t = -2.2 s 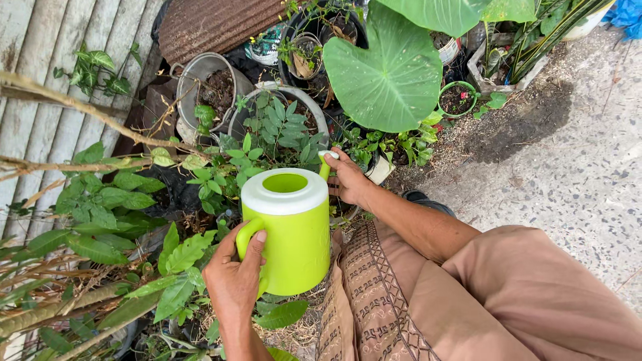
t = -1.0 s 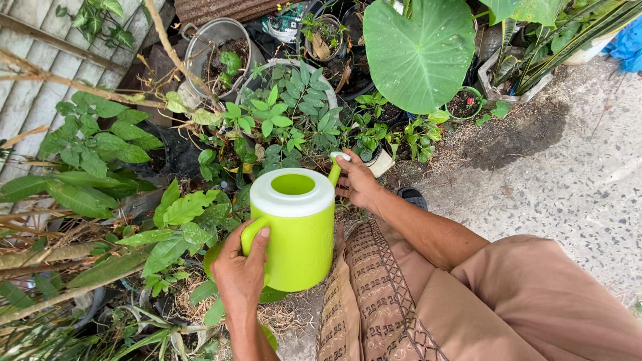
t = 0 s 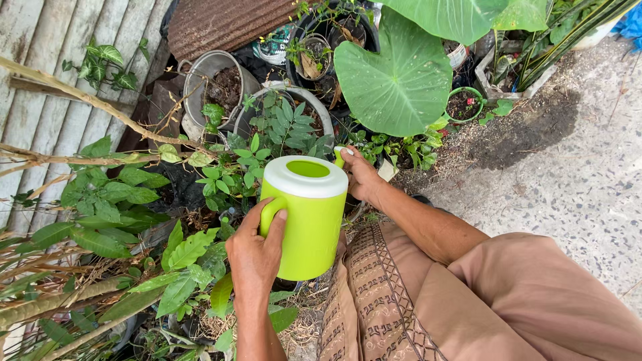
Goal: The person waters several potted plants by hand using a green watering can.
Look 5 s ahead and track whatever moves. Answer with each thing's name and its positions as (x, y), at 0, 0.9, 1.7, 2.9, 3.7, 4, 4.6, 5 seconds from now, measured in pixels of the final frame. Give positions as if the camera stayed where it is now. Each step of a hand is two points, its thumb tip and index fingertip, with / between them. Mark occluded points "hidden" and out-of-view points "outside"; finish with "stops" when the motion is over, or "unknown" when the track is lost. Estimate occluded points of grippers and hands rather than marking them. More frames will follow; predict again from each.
green watering can: (303, 218) (284, 245) (296, 227) (282, 247) (286, 231) (287, 228) (282, 232) (275, 248)
left hand: (280, 215)/(272, 203) (252, 255)/(243, 247) (277, 219)/(266, 208) (249, 255)/(241, 245) (262, 224)/(252, 214) (268, 219)/(257, 208) (254, 235)/(245, 225) (242, 259)/(234, 250)
right hand: (343, 150)/(345, 145) (323, 168)/(327, 160) (338, 159)/(343, 154) (322, 171)/(327, 163) (330, 165)/(334, 158) (330, 163)/(336, 156) (326, 161)/(331, 153) (314, 173)/(320, 163)

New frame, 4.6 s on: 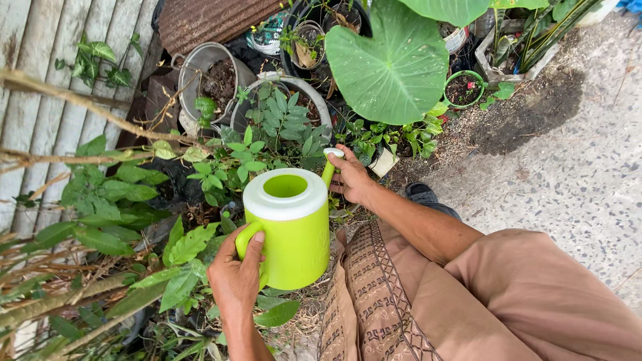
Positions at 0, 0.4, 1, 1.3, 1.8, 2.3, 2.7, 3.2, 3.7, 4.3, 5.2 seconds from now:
green watering can: (287, 230) (281, 245) (284, 237) (289, 225) (292, 224) (284, 233) (281, 244) (287, 232) (289, 220) (283, 229) (281, 225)
left hand: (259, 235)/(249, 225) (247, 258)/(240, 249) (251, 243)/(242, 235) (266, 223)/(256, 213) (272, 219)/(260, 210) (256, 240)/(248, 232) (247, 251)/(240, 243) (258, 232)/(247, 223) (272, 213)/(258, 202) (255, 233)/(244, 223) (248, 228)/(239, 217)
right hand: (330, 155)/(334, 146) (318, 167)/(324, 156) (325, 161)/(330, 153) (334, 156)/(340, 148) (335, 153)/(339, 146) (328, 158)/(334, 149) (322, 167)/(327, 156) (331, 157)/(333, 151) (334, 151)/(340, 144) (329, 155)/(333, 147) (329, 156)/(334, 150)

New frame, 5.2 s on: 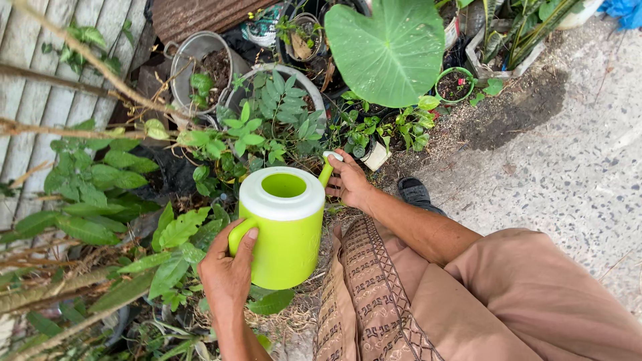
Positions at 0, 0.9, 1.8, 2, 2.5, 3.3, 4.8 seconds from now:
green watering can: (282, 228) (290, 211) (272, 306) (273, 322) (265, 344) (253, 313) (256, 325)
left hand: (252, 231)/(241, 220) (266, 215)/(253, 202) (239, 339)/(232, 330) outside/(246, 358) outside (217, 341)/(204, 331) outside/(211, 352)
right hand: (331, 157)/(335, 150) (345, 146)/(351, 140) (297, 216)/(301, 201) (294, 234)/(297, 218) (287, 253)/(290, 241) (279, 229)/(284, 222) (275, 235)/(281, 220)

